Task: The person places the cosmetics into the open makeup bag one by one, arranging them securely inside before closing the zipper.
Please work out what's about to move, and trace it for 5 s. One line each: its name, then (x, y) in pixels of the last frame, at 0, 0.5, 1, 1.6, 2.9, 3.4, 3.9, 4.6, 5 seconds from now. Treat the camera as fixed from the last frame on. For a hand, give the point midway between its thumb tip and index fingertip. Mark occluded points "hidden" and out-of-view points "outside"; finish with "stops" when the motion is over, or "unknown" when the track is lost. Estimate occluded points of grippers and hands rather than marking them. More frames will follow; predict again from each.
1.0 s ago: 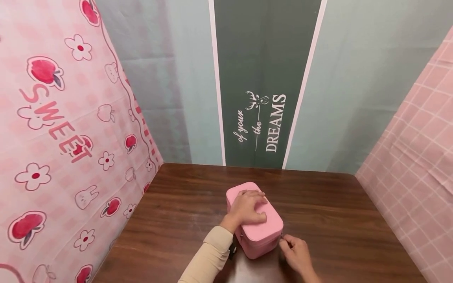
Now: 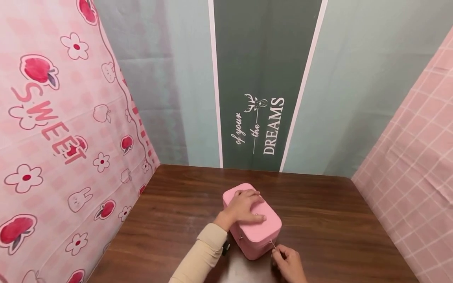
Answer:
left hand: (270, 211) (268, 210) (266, 201) (266, 200) (272, 204) (270, 202) (272, 204) (271, 203) (243, 201)
right hand: (279, 257) (276, 254) (289, 247) (287, 247) (288, 249) (281, 251) (277, 250) (281, 247) (294, 223)

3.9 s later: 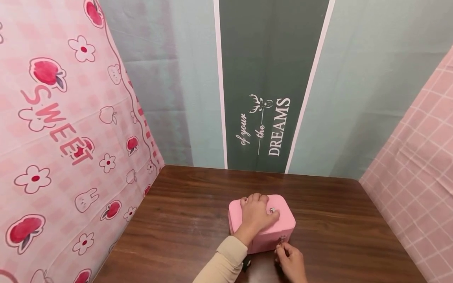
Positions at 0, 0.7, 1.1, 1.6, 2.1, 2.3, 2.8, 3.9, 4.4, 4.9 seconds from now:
pink makeup case with silver handle: (261, 222) (261, 223) (262, 222) (261, 222) (258, 220) (255, 220) (254, 219) (252, 220) stops
left hand: (278, 206) (276, 205) (248, 203) (241, 206) (237, 213) (238, 217) (243, 226) (241, 208) (238, 212) (237, 220)
right hand: (283, 253) (287, 250) (300, 225) (294, 219) (288, 205) (283, 200) (272, 192) (273, 225) (274, 221) (276, 212)

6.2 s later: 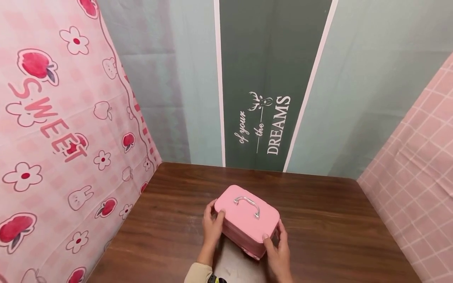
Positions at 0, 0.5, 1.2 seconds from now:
right hand: (278, 230) (278, 221) (281, 209)

